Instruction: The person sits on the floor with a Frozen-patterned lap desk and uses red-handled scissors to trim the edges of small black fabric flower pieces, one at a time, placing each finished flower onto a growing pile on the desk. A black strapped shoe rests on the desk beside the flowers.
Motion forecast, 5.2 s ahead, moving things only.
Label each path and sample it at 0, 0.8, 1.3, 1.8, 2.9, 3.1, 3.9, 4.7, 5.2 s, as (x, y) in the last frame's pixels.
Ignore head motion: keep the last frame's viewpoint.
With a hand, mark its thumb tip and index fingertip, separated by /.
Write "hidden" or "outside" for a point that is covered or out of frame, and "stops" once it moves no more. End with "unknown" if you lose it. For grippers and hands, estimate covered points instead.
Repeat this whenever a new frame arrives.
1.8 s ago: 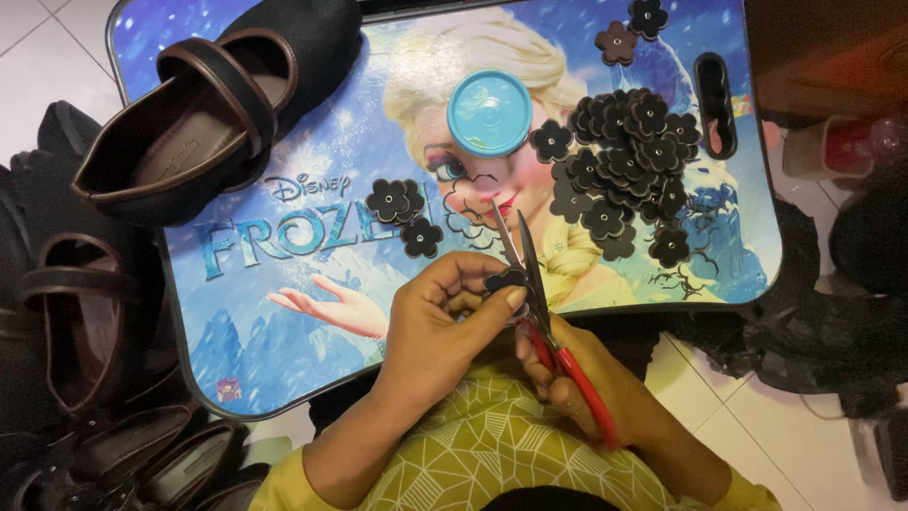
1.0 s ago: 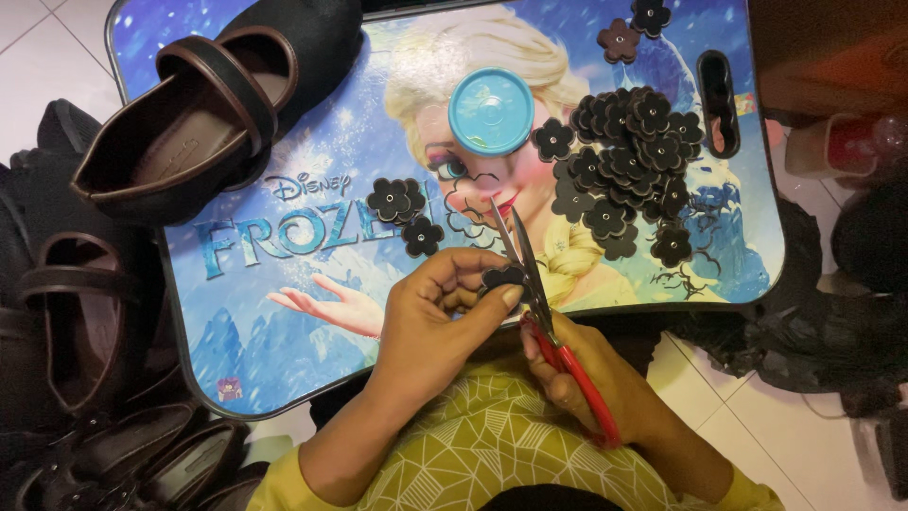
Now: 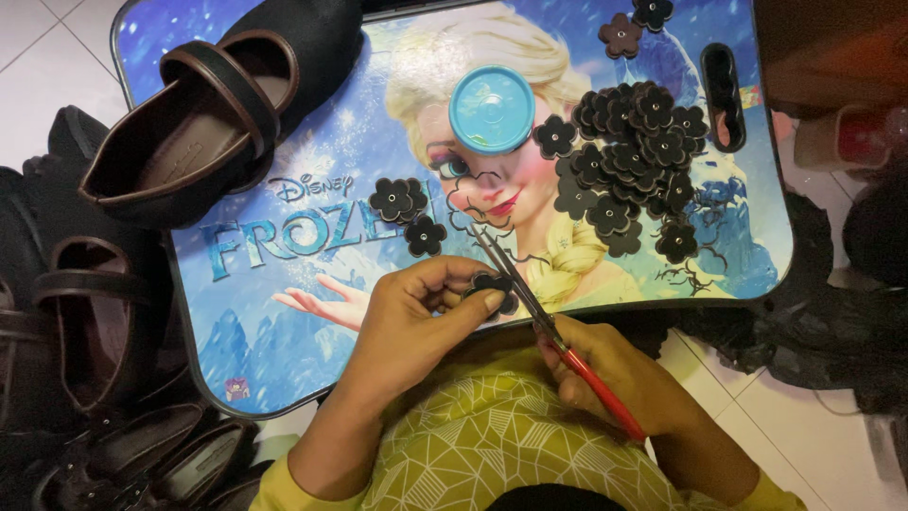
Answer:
red-handled scissors: (550, 329) (549, 334) (573, 319) (554, 326) stops
small black fabric flower: (492, 290) (478, 299) (453, 261) (496, 268) (498, 271) (495, 271) (490, 271) (518, 289) (520, 289)
left hand: (491, 300)/(494, 280) (482, 302)/(483, 291) (456, 264)/(460, 247) (505, 283)/(497, 241) (504, 291)/(491, 254) (502, 291)/(493, 254) (491, 281)/(483, 259) (519, 296)/(510, 274) (525, 298)/(516, 279)
right hand: (565, 394)/(554, 365) (554, 402)/(563, 362) (578, 370)/(560, 356) (571, 398)/(528, 352) (559, 395)/(545, 357) (561, 396)/(547, 356) (558, 399)/(551, 357) (574, 387)/(524, 354) (564, 386)/(532, 355)

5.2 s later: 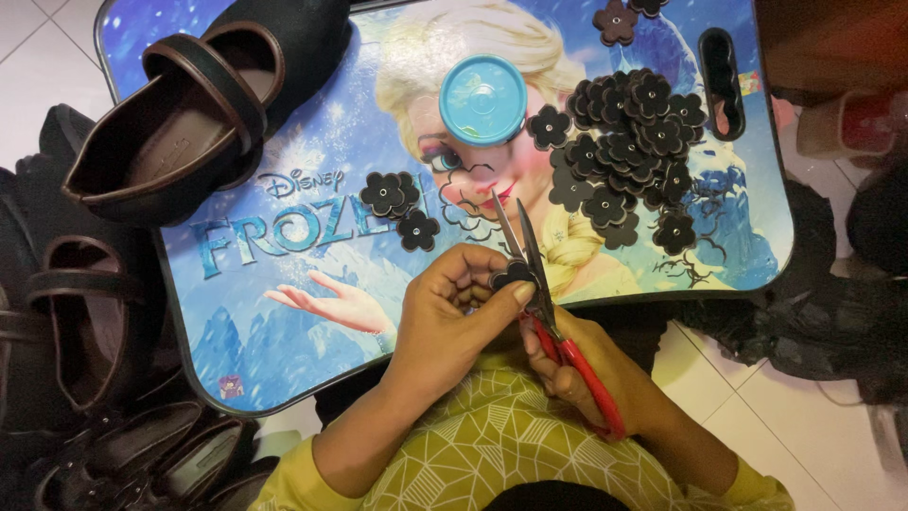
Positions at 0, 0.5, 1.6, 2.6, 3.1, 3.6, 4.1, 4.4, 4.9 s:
small black fabric flower: (516, 282) (504, 281) (500, 295) (482, 290) (492, 270) (500, 278) (498, 279) stops
left hand: (521, 292)/(512, 273) (507, 286)/(508, 273) (503, 298)/(505, 285) (482, 291)/(479, 284) (500, 284)/(495, 253) (507, 292)/(496, 257) (507, 292)/(498, 258) (505, 289)/(496, 256) (494, 283)/(483, 254)
right hand: (560, 380)/(529, 350) (570, 389)/(527, 346) (562, 398)/(541, 356) (565, 406)/(570, 372) (559, 390)/(545, 355) (558, 395)/(537, 346) (562, 396)/(541, 345) (563, 395)/(547, 353) (556, 399)/(556, 359)

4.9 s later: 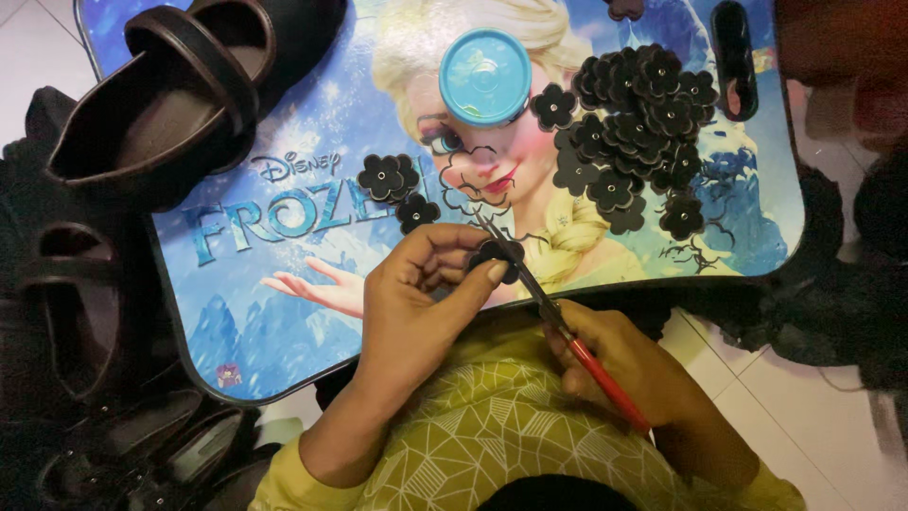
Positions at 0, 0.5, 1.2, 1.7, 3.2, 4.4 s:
small black fabric flower: (495, 261) (492, 260) (523, 275) (523, 278) (527, 284) (499, 279)
left hand: (496, 269)/(485, 240) (489, 267)/(477, 240) (531, 284)/(525, 272) (527, 288)/(520, 281) (530, 291)/(526, 275) (499, 281)/(498, 261)
right hand: (559, 386)/(558, 347) (556, 384)/(567, 354) (574, 372)/(529, 338) (581, 381)/(533, 341) (590, 386)/(537, 339) (585, 389)/(570, 363)

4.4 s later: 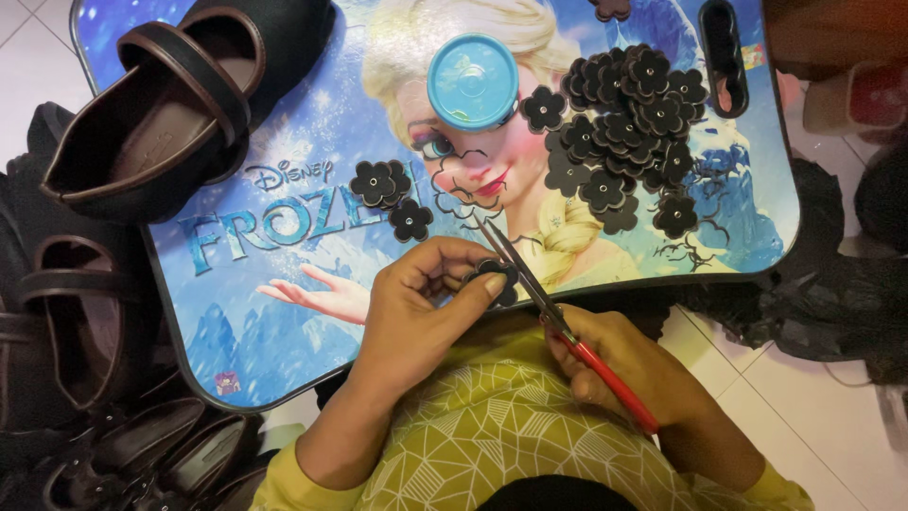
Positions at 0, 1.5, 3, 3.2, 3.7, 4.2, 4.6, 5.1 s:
small black fabric flower: (495, 281) (504, 279) (492, 265) (492, 265) (514, 278) (520, 279) (515, 281) (512, 283)
left hand: (495, 284)/(493, 263) (516, 293)/(499, 261) (489, 271)/(471, 229) (487, 271)/(469, 230) (514, 285)/(507, 256) (524, 286)/(516, 262) (518, 287)/(510, 264) (517, 288)/(509, 262)
right hand: (581, 390)/(568, 363) (555, 389)/(543, 341) (562, 392)/(572, 359) (563, 391)/(574, 359) (569, 380)/(530, 342) (574, 376)/(533, 343) (572, 378)/(535, 339) (569, 383)/(541, 336)

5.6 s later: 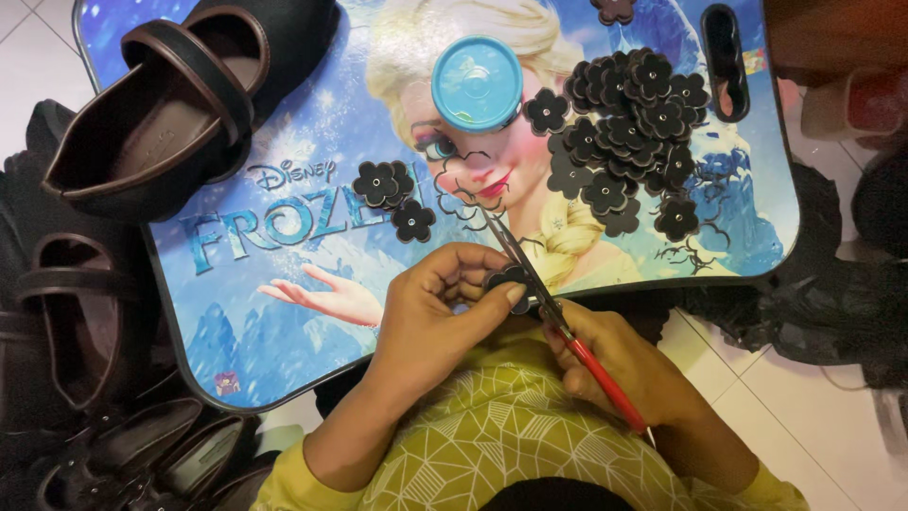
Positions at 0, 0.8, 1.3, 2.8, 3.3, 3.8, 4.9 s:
small black fabric flower: (508, 288) (490, 273) (497, 274) (500, 272) (494, 268) (491, 268) (482, 265)
left hand: (513, 295)/(508, 270) (500, 274)/(499, 233) (506, 286)/(484, 228) (506, 281)/(491, 234) (503, 275)/(485, 229) (498, 277)/(480, 228) (479, 273)/(460, 233)
right hand: (573, 385)/(546, 339) (578, 380)/(539, 345) (561, 387)/(537, 341) (553, 393)/(533, 340) (564, 387)/(539, 340) (563, 389)/(545, 343) (543, 392)/(559, 357)

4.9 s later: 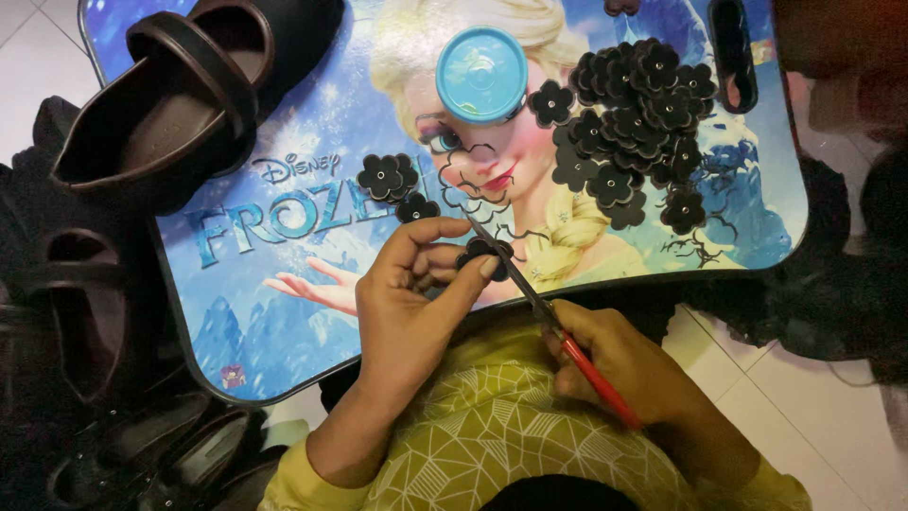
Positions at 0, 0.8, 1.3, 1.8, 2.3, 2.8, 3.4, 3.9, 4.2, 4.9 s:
small black fabric flower: (487, 258) (513, 273) (517, 274) (515, 277) (505, 276) (495, 273) (487, 270) (491, 261) (502, 270) (501, 267)
left hand: (484, 267)/(464, 227) (520, 277)/(508, 257) (522, 278)/(512, 259) (520, 282)/(512, 261) (510, 279)/(504, 256) (496, 273)/(490, 251) (487, 269)/(478, 244) (502, 270)/(483, 229) (512, 280)/(496, 234) (512, 281)/(493, 228)
right hand: (548, 386)/(564, 352) (569, 369)/(529, 339) (554, 365)/(540, 339) (568, 376)/(545, 336) (569, 380)/(553, 341) (572, 382)/(565, 351) (561, 383)/(574, 356) (556, 378)/(549, 344) (552, 382)/(539, 331) (565, 379)/(546, 336)

